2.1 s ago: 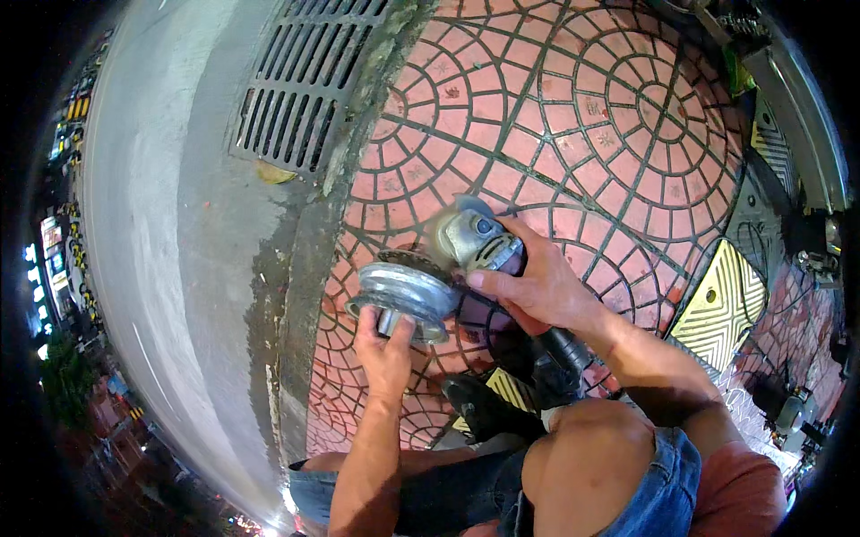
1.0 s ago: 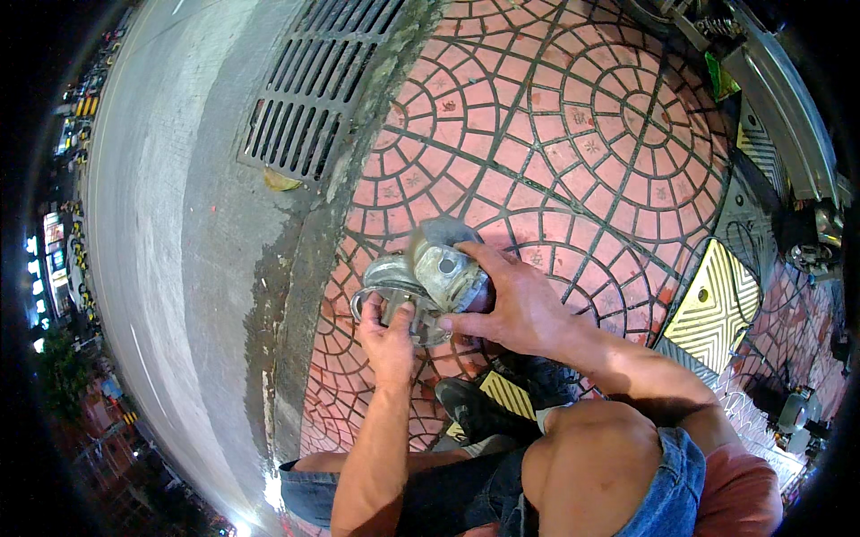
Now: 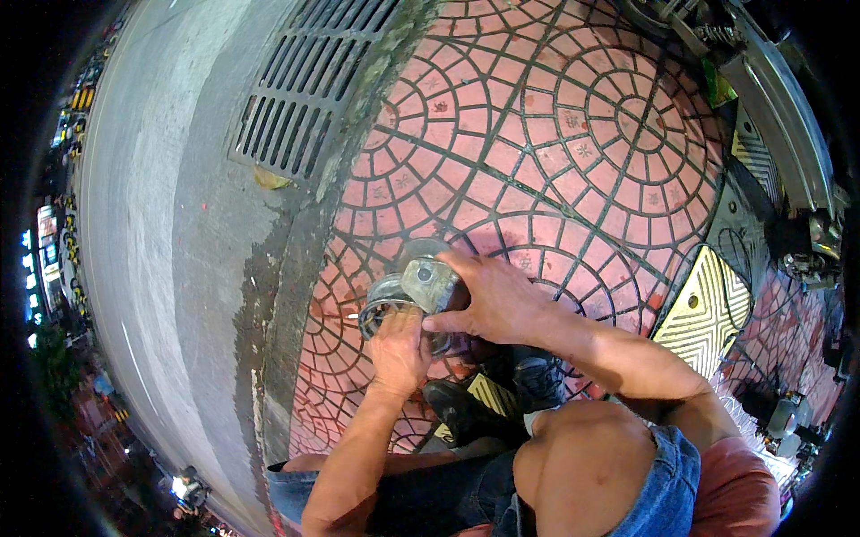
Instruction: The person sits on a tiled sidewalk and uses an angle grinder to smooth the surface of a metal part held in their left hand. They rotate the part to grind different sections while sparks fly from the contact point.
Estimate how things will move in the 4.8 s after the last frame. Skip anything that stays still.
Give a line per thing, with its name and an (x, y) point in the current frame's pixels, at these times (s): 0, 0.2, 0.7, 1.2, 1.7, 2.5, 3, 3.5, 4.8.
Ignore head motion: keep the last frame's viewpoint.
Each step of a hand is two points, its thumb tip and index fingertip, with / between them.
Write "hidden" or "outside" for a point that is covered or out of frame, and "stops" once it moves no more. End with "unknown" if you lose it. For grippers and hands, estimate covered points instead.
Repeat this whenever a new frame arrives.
silver metal wheel rim: (402, 313) (414, 322) (417, 317) (410, 315) (414, 327) (399, 318) (403, 323) (381, 296) (400, 273)
red and black angle grinder: (468, 311) (463, 310) (483, 290) (490, 309) (431, 272) (483, 303) (455, 287) (511, 265) (511, 280)
left hand: (421, 337)/(420, 317) (431, 348)/(435, 325) (431, 344)/(436, 320) (426, 336)/(432, 316) (425, 333)/(431, 318) (397, 307)/(396, 300) (404, 316)/(402, 301) (354, 310)/(360, 299) (368, 283)/(384, 274)
right hand: (432, 325)/(444, 259) (430, 318)/(442, 254) (446, 302)/(461, 238) (451, 315)/(469, 265) (389, 295)/(391, 253) (439, 305)/(461, 261) (404, 284)/(422, 246) (478, 232)/(487, 210) (474, 262)/(489, 230)

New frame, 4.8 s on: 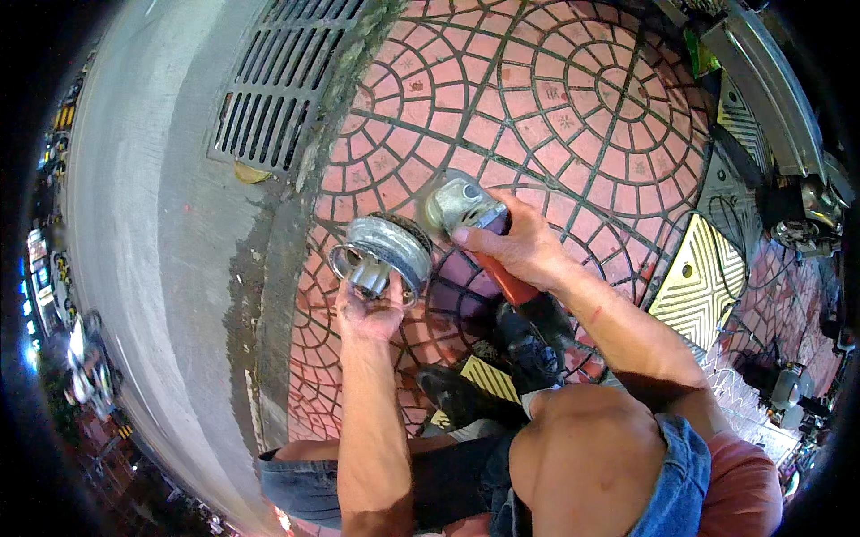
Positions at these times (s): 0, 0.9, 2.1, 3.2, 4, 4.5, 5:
silver metal wheel rim: (383, 258) (384, 249) (392, 236) (404, 278) (390, 268) (396, 270) (390, 266)
red and black angle grinder: (496, 255) (486, 250) (511, 252) (515, 274) (507, 261) (493, 264) (506, 259)
left hand: (351, 270)/(367, 260) (351, 248)/(373, 241) (394, 226)/(368, 207) (404, 275)/(396, 272) (393, 276)/(368, 265) (404, 280)/(380, 265) (391, 278)/(367, 265)
right hand: (455, 237)/(469, 206) (438, 250)/(455, 203) (470, 228)/(491, 208) (474, 250)/(494, 222) (468, 233)/(481, 221) (453, 237)/(468, 225) (469, 228)/(485, 215)

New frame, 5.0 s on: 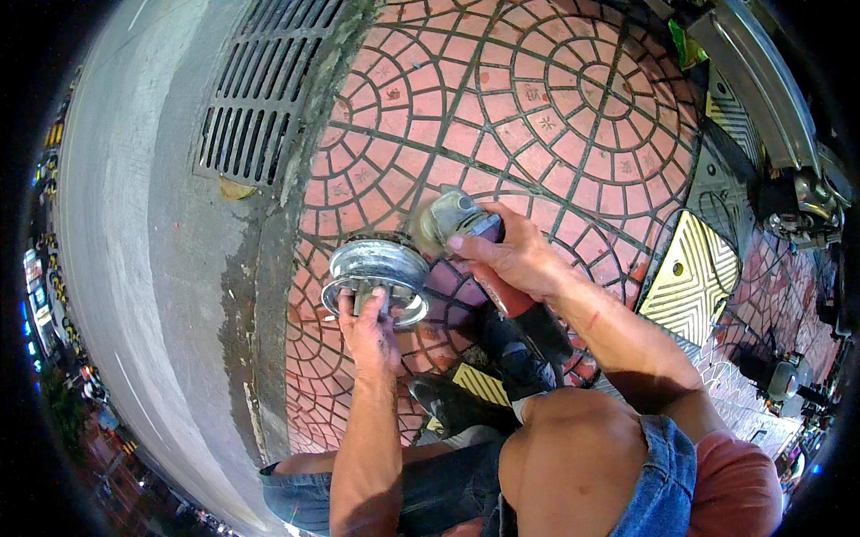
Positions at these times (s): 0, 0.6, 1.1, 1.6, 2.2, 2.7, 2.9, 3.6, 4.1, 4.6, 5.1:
silver metal wheel rim: (376, 279) (381, 280) (361, 274) (347, 270) (358, 273) (366, 283) (386, 296) (389, 305) (343, 271) (356, 283) (361, 285)
red and black angle grinder: (489, 270) (480, 275) (487, 259) (474, 272) (464, 283) (489, 262) (492, 267) (510, 254) (484, 248) (498, 253) (492, 259)
left hand: (377, 292)/(354, 279) (398, 294)/(365, 276) (338, 288)/(346, 279) (311, 288)/(329, 277) (342, 286)/(350, 279) (337, 286)/(354, 279) (356, 291)/(379, 287) (364, 296)/(372, 264) (372, 315)/(325, 275) (388, 313)/(374, 308) (361, 265)/(313, 264)
right hand: (450, 242)/(468, 225) (430, 259)/(449, 231) (444, 233)/(456, 218) (432, 255)/(448, 223) (423, 274)/(444, 227) (441, 235)/(453, 207) (446, 238)/(458, 211) (466, 221)/(484, 190) (441, 218)/(464, 187) (455, 221)/(474, 189) (447, 232)/(469, 208)

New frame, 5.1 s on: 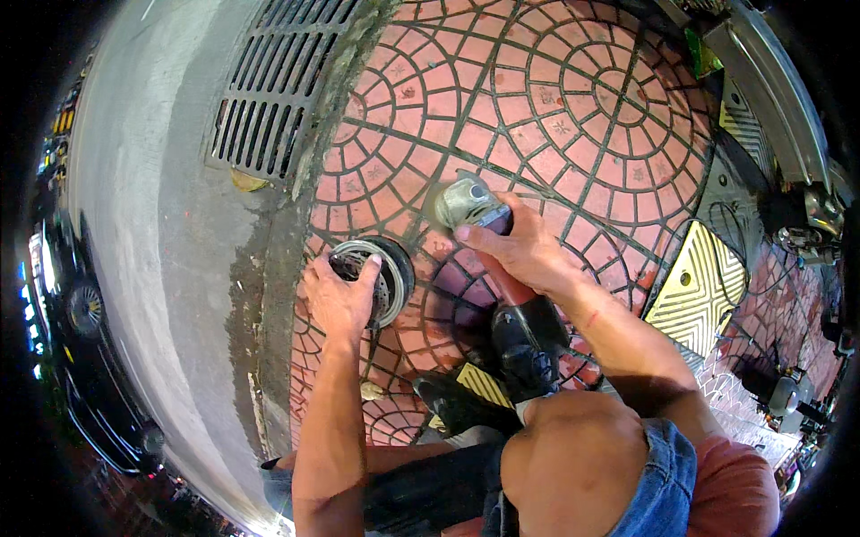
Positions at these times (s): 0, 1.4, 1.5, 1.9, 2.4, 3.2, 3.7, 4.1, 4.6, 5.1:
silver metal wheel rim: (370, 281) (401, 303) (400, 302) (400, 302) (400, 294) (399, 299) (403, 304) (409, 301) (397, 295) (400, 302)
red and black angle grinder: (501, 262) (500, 281) (500, 280) (503, 281) (491, 293) (468, 277) (411, 251) (402, 251) (479, 289) (433, 262)
left hand: (371, 261)/(323, 258) (411, 326)/(395, 312) (411, 324)/(396, 311) (399, 317)/(375, 299) (427, 300)/(354, 286) (429, 305)/(357, 290) stops
right hand: (458, 233)/(481, 209) (453, 260)/(476, 218) (453, 260)/(477, 218) (458, 258)/(483, 217) (447, 281)/(471, 235) (419, 277)/(441, 239) (369, 282)/(379, 245) (346, 275)/(360, 249) (434, 294)/(458, 240) (390, 287)/(398, 237)

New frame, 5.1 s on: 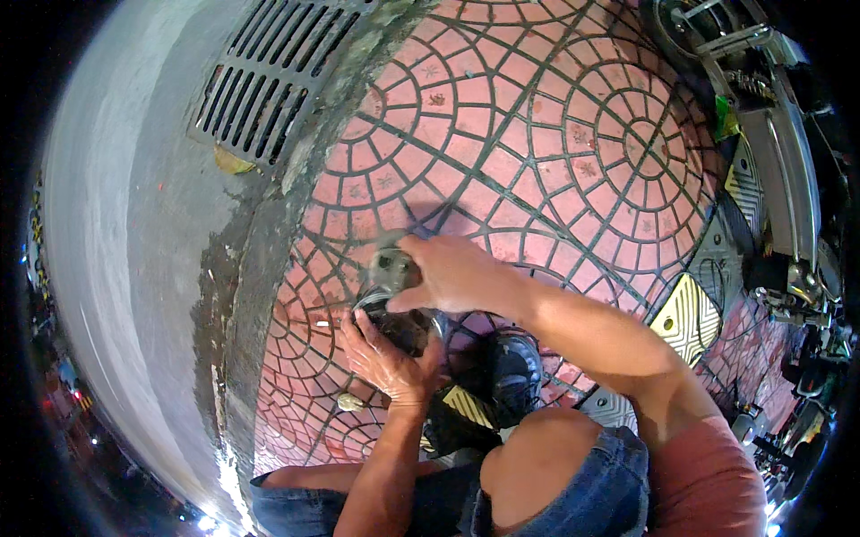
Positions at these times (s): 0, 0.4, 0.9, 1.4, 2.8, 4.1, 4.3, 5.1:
red and black angle grinder: (443, 287) (431, 280) (489, 341) (483, 334) (481, 319) (490, 308) (487, 321) (438, 285)
right hand: (397, 311)/(405, 253) (372, 288)/(390, 253) (446, 337)/(469, 294) (434, 330)/(461, 286) (437, 309)/(460, 267) (449, 295)/(470, 256) (448, 313)/(471, 266) (390, 297)/(406, 259)

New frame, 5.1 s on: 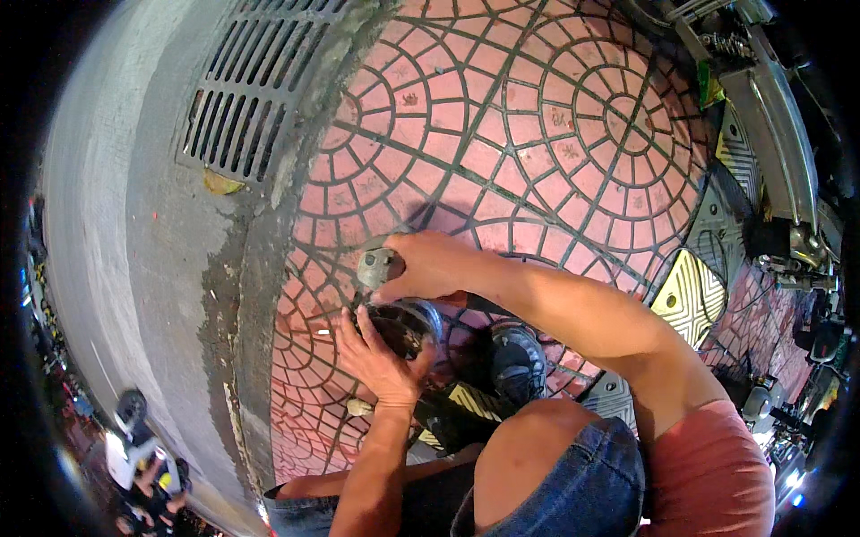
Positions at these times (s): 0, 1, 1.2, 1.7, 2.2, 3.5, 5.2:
silver metal wheel rim: (402, 329) (403, 326) (403, 328) (387, 316) stops
red and black angle grinder: (430, 283) (476, 309) (447, 289) (483, 318) (464, 313) (473, 314) (490, 317)
left hand: (419, 339)/(361, 305) (430, 345)/(374, 299) (429, 348)/(378, 299) (407, 329)/(346, 298) (407, 329)/(345, 299) (418, 335)/(358, 292) (415, 337)/(338, 309)
right hand: (383, 300)/(397, 261) (426, 309)/(442, 259) (392, 293)/(406, 250) (436, 311)/(456, 266) (418, 310)/(435, 260) (424, 311)/(439, 259) (444, 311)/(466, 258)

